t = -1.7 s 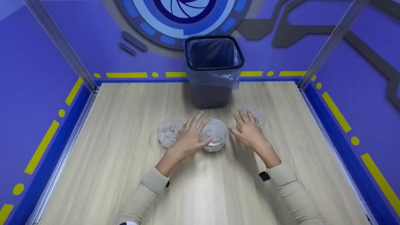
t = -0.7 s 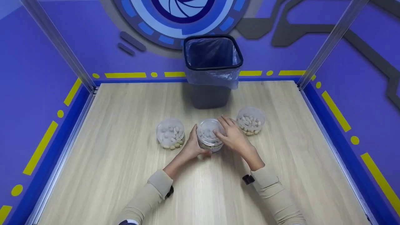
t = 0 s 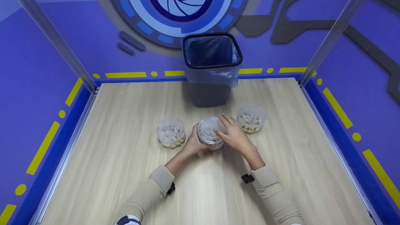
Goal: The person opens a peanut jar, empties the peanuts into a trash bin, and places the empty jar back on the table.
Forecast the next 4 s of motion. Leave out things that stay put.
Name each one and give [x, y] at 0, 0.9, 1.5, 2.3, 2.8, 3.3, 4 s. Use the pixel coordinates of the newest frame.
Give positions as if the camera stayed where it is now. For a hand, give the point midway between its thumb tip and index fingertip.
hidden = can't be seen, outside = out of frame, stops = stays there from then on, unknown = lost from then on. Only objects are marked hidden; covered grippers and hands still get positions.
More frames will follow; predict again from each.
clear plastic peanut jar: [210, 136] [211, 133] [212, 132] [208, 125] stops
clear round plastic lid: [211, 130] [213, 128] [218, 129] [218, 122] [218, 121] [218, 121] [215, 122]
left hand: [209, 137] [211, 133] [216, 134] [213, 127] stops

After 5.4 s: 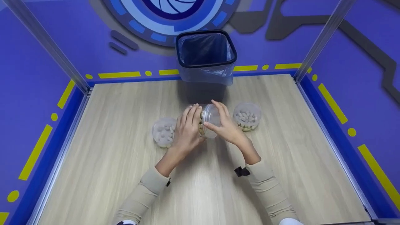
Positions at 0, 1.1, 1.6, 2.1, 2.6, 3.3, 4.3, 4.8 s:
clear plastic peanut jar: [200, 122] [200, 123] [200, 121] [199, 117] [195, 114] hidden [195, 115] [194, 115]
clear round plastic lid: [211, 120] [212, 122] [220, 120] [221, 121] [219, 127] [219, 131] [214, 131] [213, 129]
left hand: [206, 124] [207, 125] [204, 125] [199, 121] [195, 118] unknown
right hand: [210, 115] [209, 124] [216, 120] [222, 122] [221, 127] [223, 129] [228, 129] [227, 128]

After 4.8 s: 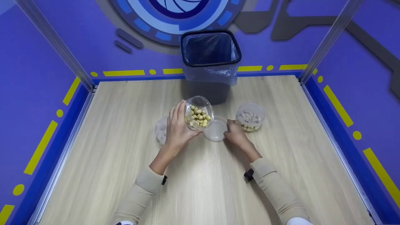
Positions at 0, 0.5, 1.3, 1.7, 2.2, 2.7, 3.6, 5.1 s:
clear plastic peanut jar: [198, 114] [197, 115] [196, 113] [197, 113] [191, 114] [192, 110] [182, 56] [185, 29]
left hand: [197, 119] [197, 119] [196, 118] [196, 118] [191, 119] [191, 115] [183, 62] [190, 31]
right hand: [230, 128] [230, 118] [247, 75] [244, 61] [238, 58] stops

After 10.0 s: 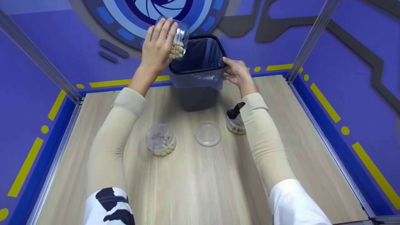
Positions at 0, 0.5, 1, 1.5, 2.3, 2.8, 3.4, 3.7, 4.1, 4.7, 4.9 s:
left hand: [173, 37] [177, 37] [179, 37] [181, 43] [182, 43] [180, 42] [182, 39] [184, 40] [184, 39] [180, 38] [179, 42]

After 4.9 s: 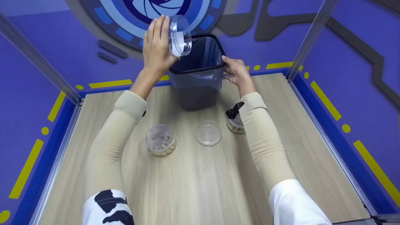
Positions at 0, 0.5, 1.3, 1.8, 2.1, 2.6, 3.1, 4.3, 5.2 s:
clear plastic peanut jar: [175, 37] [179, 54] [190, 94] [191, 110] [192, 116] [191, 120] [190, 123] [178, 122] [179, 123]
lidded plastic peanut jar: [161, 140] [161, 140] [161, 140] [161, 140] [161, 140] [161, 140] [161, 140] [146, 141] [146, 141]
left hand: [177, 41] [179, 59] [188, 99] [191, 116] [193, 122] [192, 127] [190, 129] [179, 127] [176, 128]
right hand: [223, 61] [224, 62] [224, 61] [224, 61] [224, 61] [236, 62] [233, 86] [219, 118] [215, 121]

